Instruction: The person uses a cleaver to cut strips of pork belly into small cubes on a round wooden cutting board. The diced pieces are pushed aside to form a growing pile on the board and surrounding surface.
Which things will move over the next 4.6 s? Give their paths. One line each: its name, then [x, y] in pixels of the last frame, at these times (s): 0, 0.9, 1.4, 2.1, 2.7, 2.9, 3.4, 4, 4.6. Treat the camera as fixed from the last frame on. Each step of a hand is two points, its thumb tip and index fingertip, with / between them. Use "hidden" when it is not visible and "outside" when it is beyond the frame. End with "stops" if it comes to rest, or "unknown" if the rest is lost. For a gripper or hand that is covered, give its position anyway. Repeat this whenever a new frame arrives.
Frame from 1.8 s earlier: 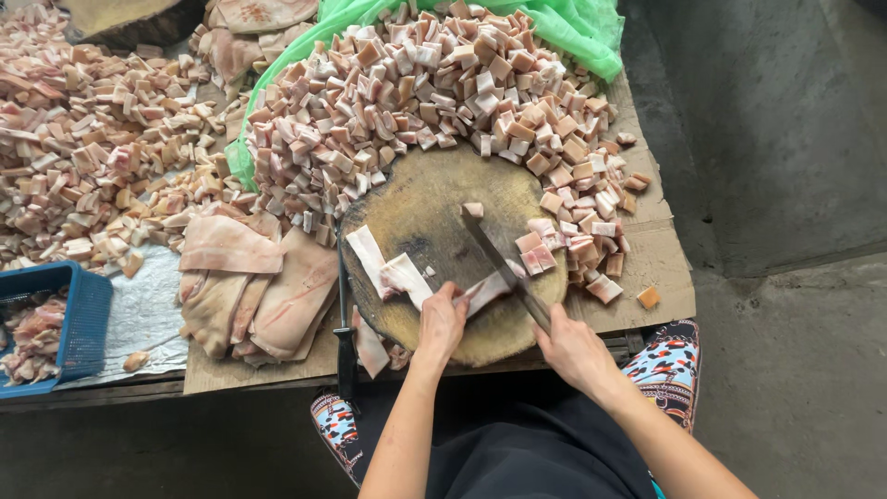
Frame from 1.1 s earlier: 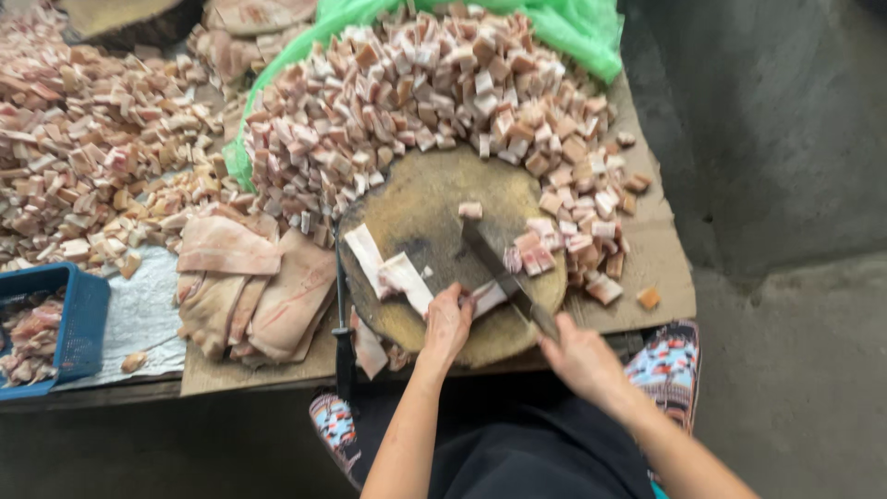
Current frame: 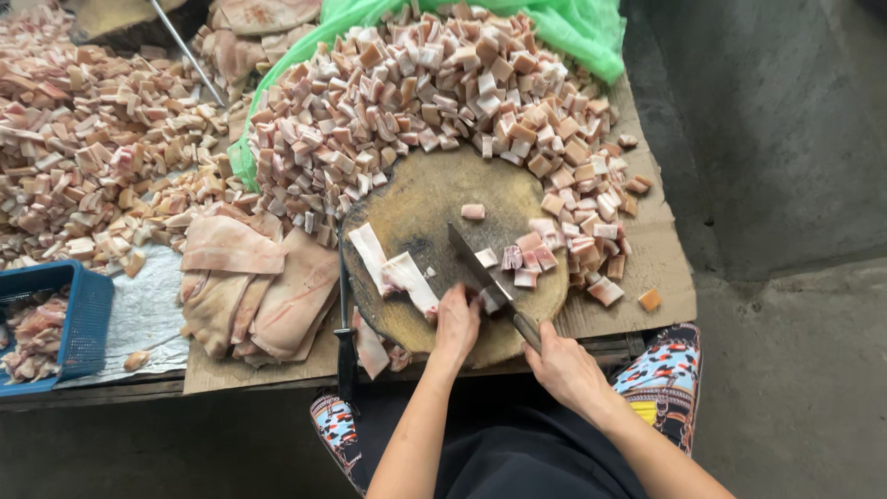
cleaver with wooden handle: [488, 281] [535, 271] [534, 269] [535, 268] [536, 266] [535, 266] [536, 265] [536, 267] [485, 275]
pork belly strip: [414, 284] [426, 290] [479, 293] [483, 292] [482, 294] [483, 294] [478, 298] [490, 286] [468, 293]
left hand: [477, 293]/[471, 288] [422, 272]/[403, 259] [443, 284]/[447, 281] [450, 289]/[457, 293] [479, 317]/[464, 296] [472, 304]/[468, 296] [427, 283]/[428, 282] [454, 282]/[452, 265] [457, 290]/[440, 283]
right hand: [521, 336]/[540, 326] [562, 333]/[582, 333] [562, 330]/[582, 330] [561, 330]/[581, 329] [562, 331]/[582, 331] [563, 331]/[582, 330] [564, 331]/[583, 328] [565, 333]/[580, 331] [525, 332]/[538, 326]

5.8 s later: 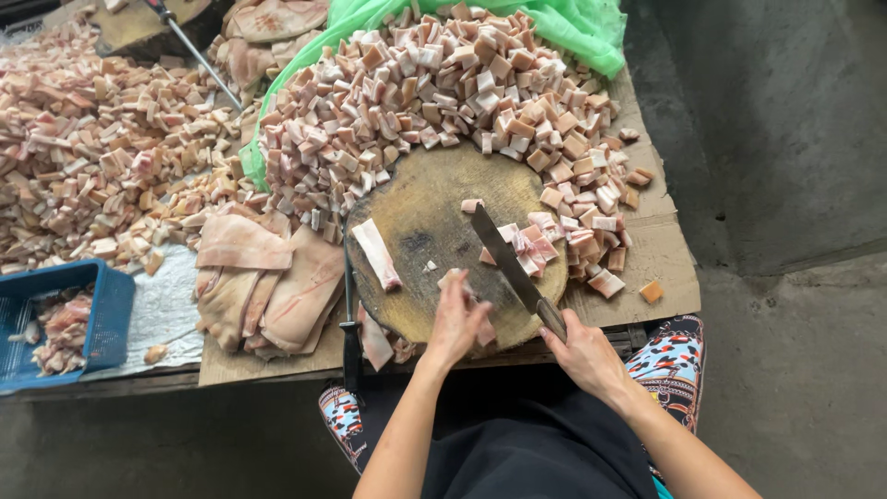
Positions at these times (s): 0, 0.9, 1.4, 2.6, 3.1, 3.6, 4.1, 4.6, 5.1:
cleaver with wooden handle: [513, 269] [470, 276] [450, 241] [489, 260] [511, 263] [519, 256] [528, 256] [510, 253] [508, 266]
pork belly strip: [473, 310] [472, 311] [469, 311] [470, 314] [453, 318] [453, 318] [453, 318] [453, 318] [460, 319]
small pork trimming: hidden hidden hidden [477, 274] [479, 273] [417, 258] outside hidden hidden
left hand: [490, 302]/[468, 267] [454, 280]/[441, 273] [454, 284]/[446, 280] [450, 304]/[443, 292] [469, 278]/[473, 265] [412, 274]/[406, 260] outside [363, 262]/[365, 256] [450, 293]/[441, 279]
right hand: [543, 329]/[558, 322] [498, 332]/[517, 325] [472, 297]/[491, 290] [523, 319]/[534, 313] [540, 328]/[556, 315] [549, 318]/[567, 309] [555, 316]/[574, 310] [544, 318]/[561, 304] [545, 321]/[561, 311]

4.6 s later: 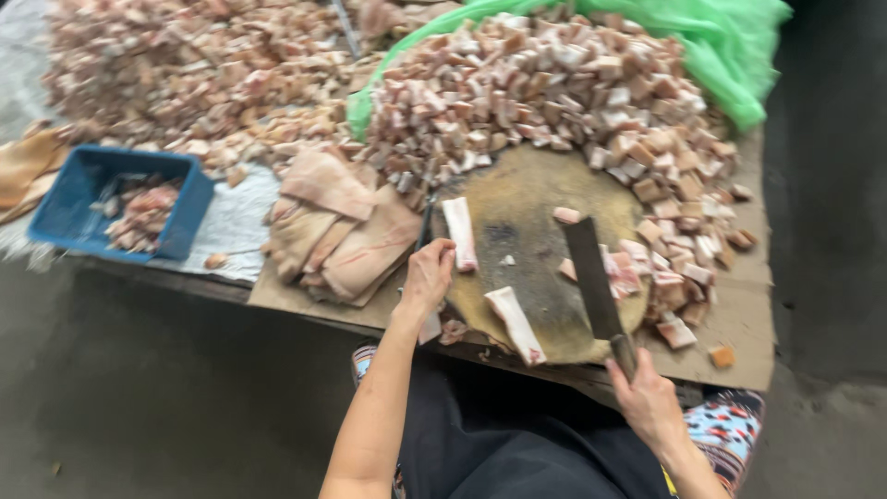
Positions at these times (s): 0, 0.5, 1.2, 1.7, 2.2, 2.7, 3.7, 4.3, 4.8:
cleaver with wooden handle: [596, 288] [595, 301] [605, 264] [587, 274] [579, 283] [562, 292] [565, 248] [595, 252] [579, 313]
pork belly strip: [516, 326] [529, 336] [549, 306] [543, 309] [544, 305] [538, 310] [540, 307] hidden hidden
left hand: [451, 249]/[453, 243] [522, 307]/[515, 289] [519, 306]/[511, 301] [521, 304]/[515, 299] [526, 304]/[520, 299] [528, 303]/[521, 296] [515, 292]/[513, 282] [523, 283]/[513, 259] [480, 265]/[458, 261]
right hand: [612, 365]/[632, 356] [617, 369]/[635, 364] [624, 349]/[638, 344] [608, 347]/[622, 345] [594, 352]/[611, 348] [579, 359]/[597, 350] [578, 353]/[593, 345] [606, 351]/[615, 348] [604, 377]/[620, 377]

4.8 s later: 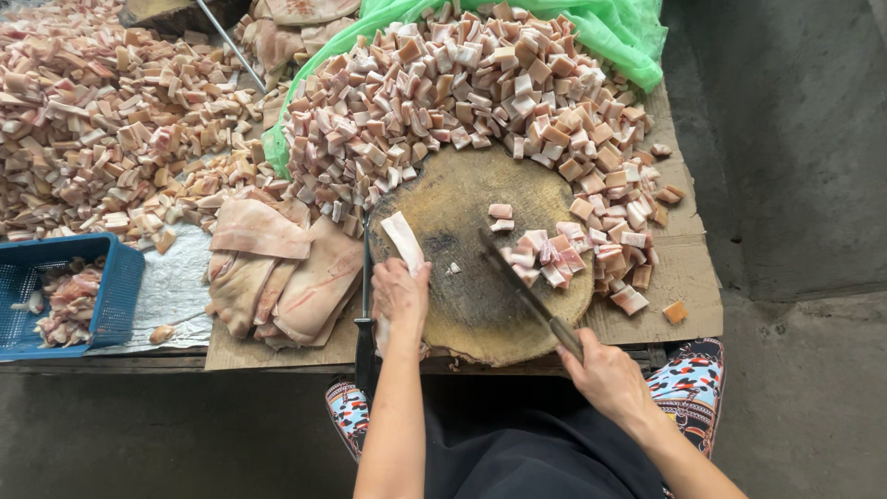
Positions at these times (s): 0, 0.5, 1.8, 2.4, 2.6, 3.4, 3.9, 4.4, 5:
cleaver with wooden handle: [527, 294] [543, 276] [492, 270] [493, 272] [486, 228] [533, 270] [603, 261] [542, 226] [476, 215]
pork belly strip: [405, 244] [479, 251] [473, 290] [479, 292] [480, 294] [487, 290] hidden hidden hidden
bunch of diced pork cubes: [546, 255] [546, 255] [546, 255] [546, 255] [546, 255] [546, 255] [563, 232] [492, 164] [438, 158]
left hand: [426, 268]/[403, 269] [461, 276]/[455, 265] [456, 298]/[449, 294] [468, 296]/[465, 292] [467, 294]/[465, 288] [477, 292]/[471, 283] [581, 285]/[551, 237] [494, 218]/[470, 186] [485, 242]/[459, 206]
right hand: [562, 350]/[578, 346] [570, 341]/[590, 333] [523, 329]/[541, 323] [523, 335]/[540, 327] [531, 326]/[542, 314] [562, 344]/[571, 333] [613, 327]/[634, 330] [565, 289]/[580, 288] [509, 269]/[522, 266]

